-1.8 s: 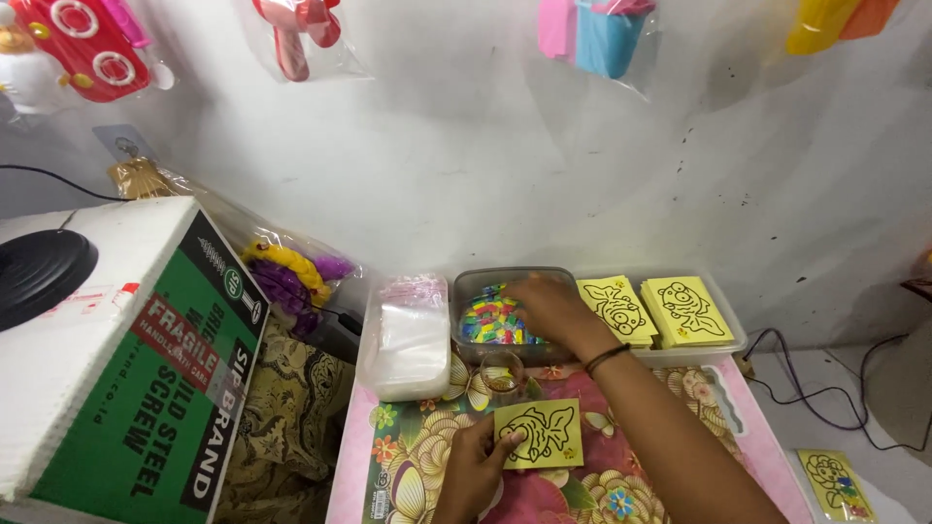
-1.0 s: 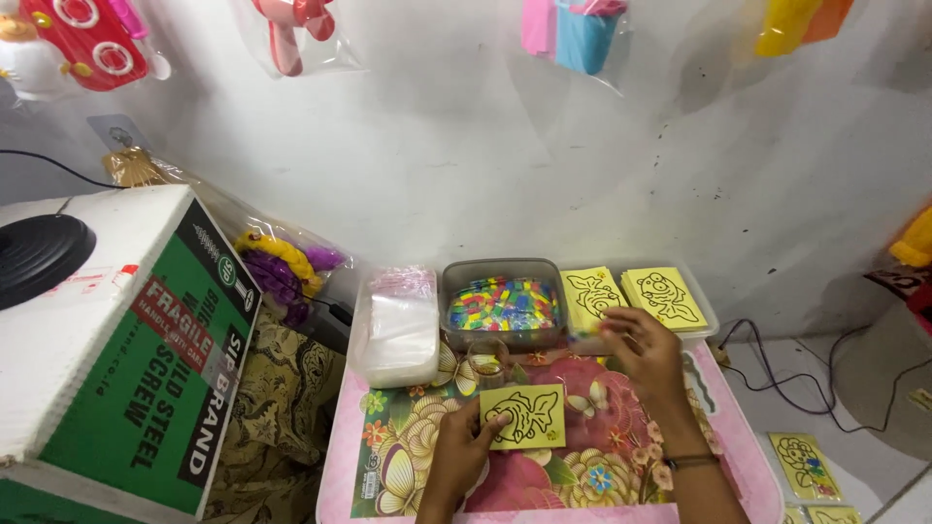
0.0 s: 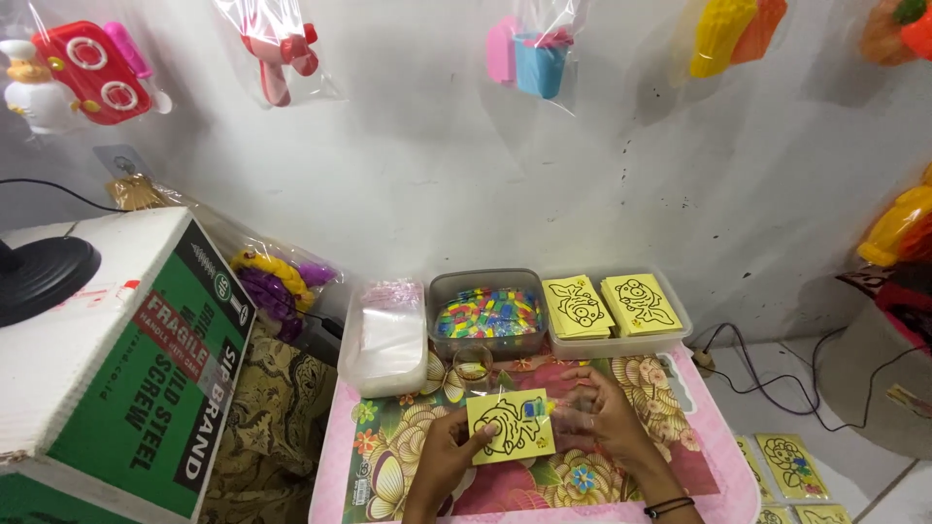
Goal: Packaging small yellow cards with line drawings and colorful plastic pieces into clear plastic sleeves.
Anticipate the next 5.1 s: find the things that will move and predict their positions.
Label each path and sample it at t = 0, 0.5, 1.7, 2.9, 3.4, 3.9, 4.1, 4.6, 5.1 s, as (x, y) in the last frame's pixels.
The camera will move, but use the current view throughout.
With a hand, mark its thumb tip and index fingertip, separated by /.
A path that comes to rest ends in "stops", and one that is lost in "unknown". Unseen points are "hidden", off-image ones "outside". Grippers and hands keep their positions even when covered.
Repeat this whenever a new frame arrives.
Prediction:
yellow fish card in clear plastic sleeve: (511, 425) (516, 436) (524, 451) stops
small packet of colorful pieces: (533, 409) (526, 419) (525, 432) (509, 425) stops
left hand: (497, 425)/(500, 414) (506, 437)/(509, 421) (512, 438)/(498, 456) (510, 438)/(505, 454) (508, 435)/(497, 454) (503, 431)/(501, 448) (505, 435)/(500, 453) (511, 439)/(506, 455) (509, 433)/(489, 457)
right hand: (553, 412)/(560, 381) (536, 420)/(546, 416) (531, 433)/(547, 434) (535, 426)/(539, 423) (530, 429)/(544, 431) (535, 433)/(546, 437) (529, 429)/(527, 422) (530, 428)/(530, 423) (527, 427)/(540, 431)

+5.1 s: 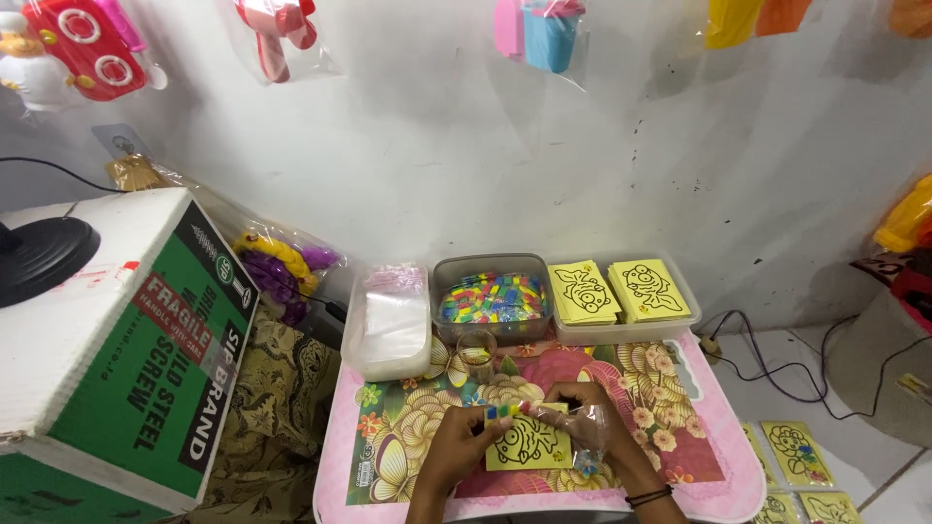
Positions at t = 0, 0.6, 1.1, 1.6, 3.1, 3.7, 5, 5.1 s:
yellow fish card in clear plastic sleeve: (527, 437) (515, 413) stops
small packet of colorful pieces: (507, 410) (488, 391) stops
small thin stick: hidden hidden hidden hidden hidden (563, 319) (590, 352) (590, 352)
left hand: (512, 418)/(492, 442) (493, 399)/(500, 409) (491, 396)/(489, 419) (493, 395)/(491, 416) stops
right hand: (531, 412)/(544, 417) (615, 356)/(589, 376) (536, 301)/(527, 304) (495, 340)/(482, 354) (484, 360)/(488, 365) (570, 324)/(569, 332) (594, 362)/(599, 369) (595, 362)/(599, 370)

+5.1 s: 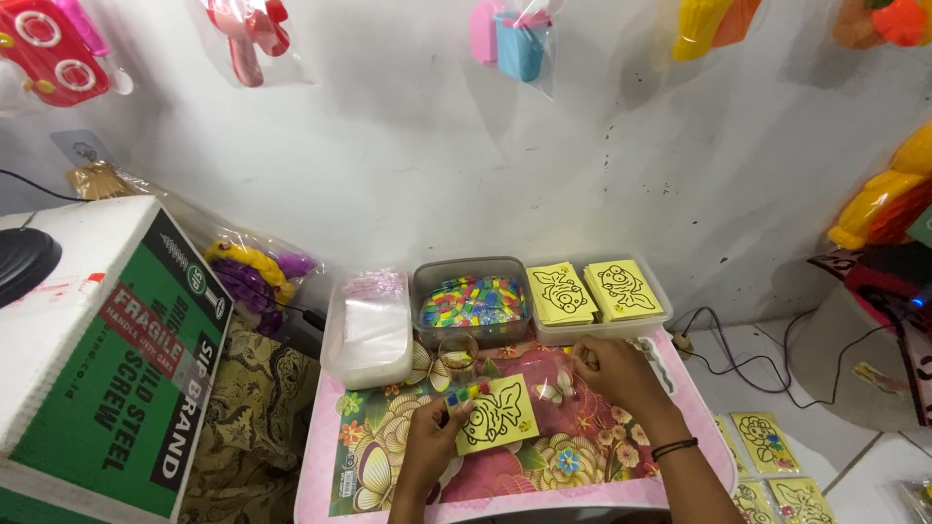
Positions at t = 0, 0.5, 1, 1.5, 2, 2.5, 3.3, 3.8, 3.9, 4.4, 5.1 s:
small thin stick: (569, 352) (569, 363) (576, 362) (590, 357) (581, 361) (578, 363) (560, 392) hidden hidden hidden hidden
right hand: (574, 362)/(578, 370) (572, 373)/(575, 378) (574, 375)/(572, 367) (587, 359)/(583, 352) (585, 365)/(579, 359) (578, 368)/(577, 361) (574, 389)/(566, 377) (540, 405)/(542, 397) (532, 409)/(535, 400) (515, 423)/(514, 413) (518, 413)/(517, 410)

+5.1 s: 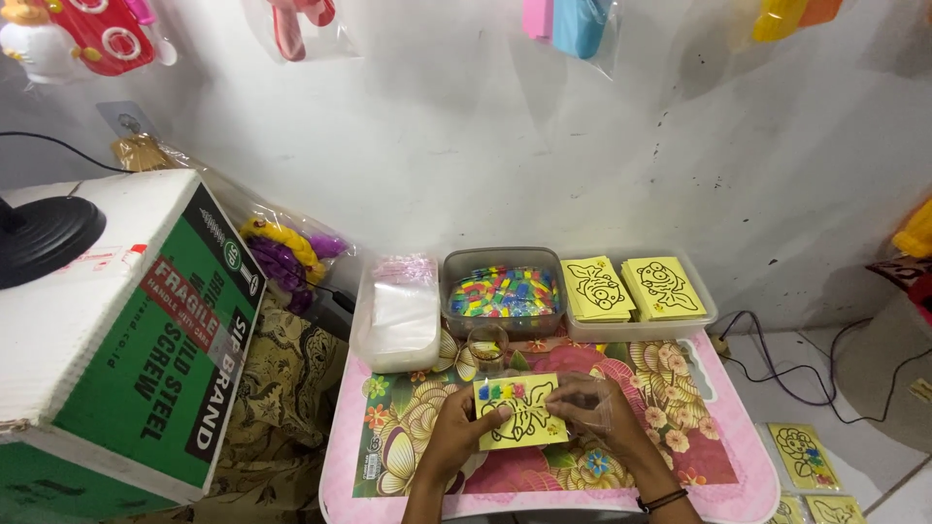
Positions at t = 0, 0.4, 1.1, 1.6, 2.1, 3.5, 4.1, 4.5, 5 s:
yellow fish card in clear plastic sleeve: (521, 412) (522, 414) (523, 416) (512, 394) (553, 415) (543, 436) stops
small packet of colorful pieces: (502, 392) (505, 393) (504, 395) (491, 382) (551, 430) (542, 452) stops
left hand: (512, 409)/(510, 396) (514, 408)/(512, 395) (514, 409)/(511, 398) (502, 396)/(497, 383) (500, 393)/(511, 392) (508, 400)/(509, 403) (504, 397)/(504, 388) stops
right hand: (546, 408)/(545, 405) (541, 417)/(540, 411) (539, 422)/(528, 395) (594, 381)/(588, 350) (581, 380)/(612, 333) (558, 397)/(563, 348) (560, 393)/(556, 359) (559, 394)/(552, 380) (558, 393)/(553, 386)

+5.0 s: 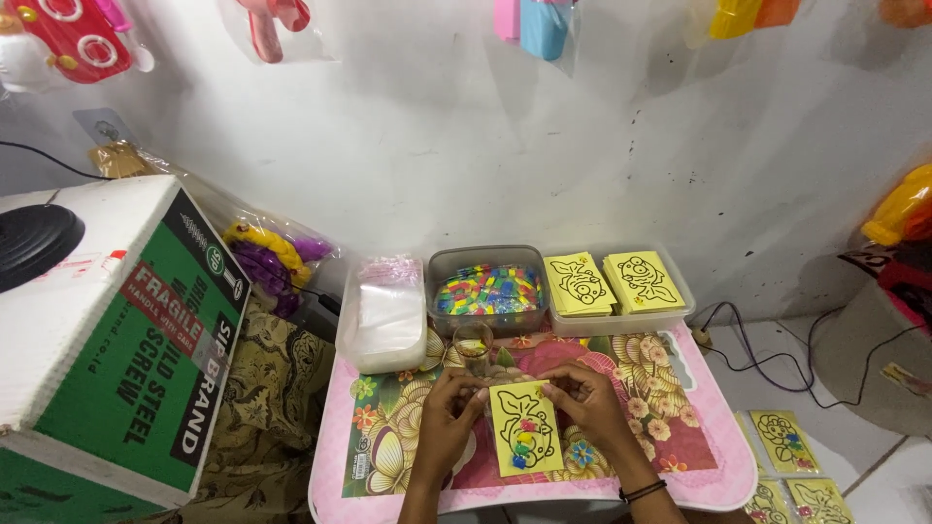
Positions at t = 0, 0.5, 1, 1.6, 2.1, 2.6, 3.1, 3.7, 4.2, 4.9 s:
left hand: (487, 389)/(490, 390) (486, 390)/(490, 394) (487, 390)/(489, 385) (483, 387)/(491, 385) (490, 387)/(490, 406) (515, 418)/(515, 401) (515, 413)/(514, 397) (515, 425)/(508, 400) (504, 429)/(501, 411) (497, 422)/(503, 393)
right hand: (543, 388)/(538, 381) (543, 388)/(539, 383) (544, 384)/(542, 367) (546, 381)/(545, 369) (546, 380)/(547, 371) (546, 384)/(547, 370) (518, 408)/(512, 377) (515, 417)/(512, 380) (512, 435)/(507, 388) (511, 429)/(511, 375)

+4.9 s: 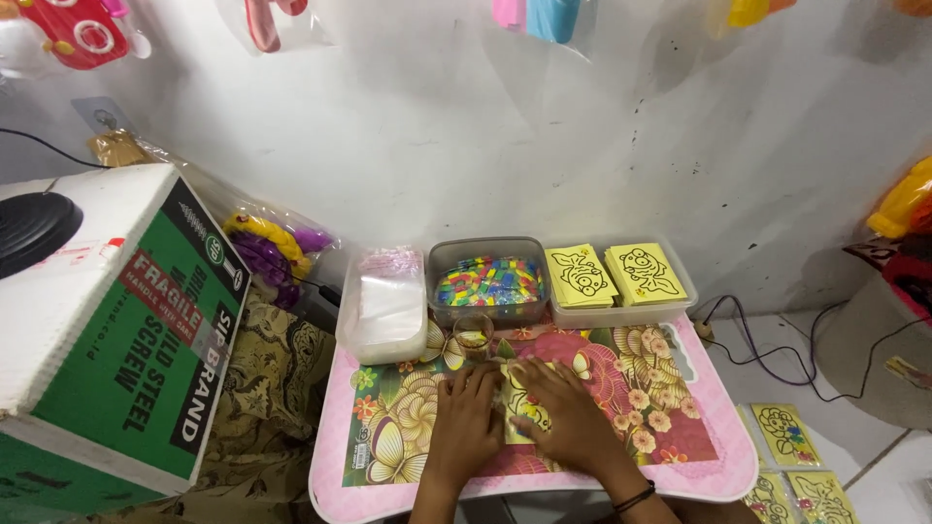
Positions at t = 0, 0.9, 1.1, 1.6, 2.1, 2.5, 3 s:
yellow fish card in clear plastic sleeve: (524, 405) (526, 430) (524, 426) (520, 414) stops
small packet of colorful pieces: hidden (517, 446) (516, 443) (511, 430) stops
left hand: (498, 412)/(504, 384) (491, 385)/(493, 390) (486, 381)/(488, 389) (487, 383)/(484, 361) stops
right hand: (512, 420)/(511, 367) (544, 391)/(540, 356) (547, 387)/(542, 356) (542, 386)/(537, 360) (545, 382)/(548, 396) (545, 382)/(547, 391) (542, 391)/(552, 343)

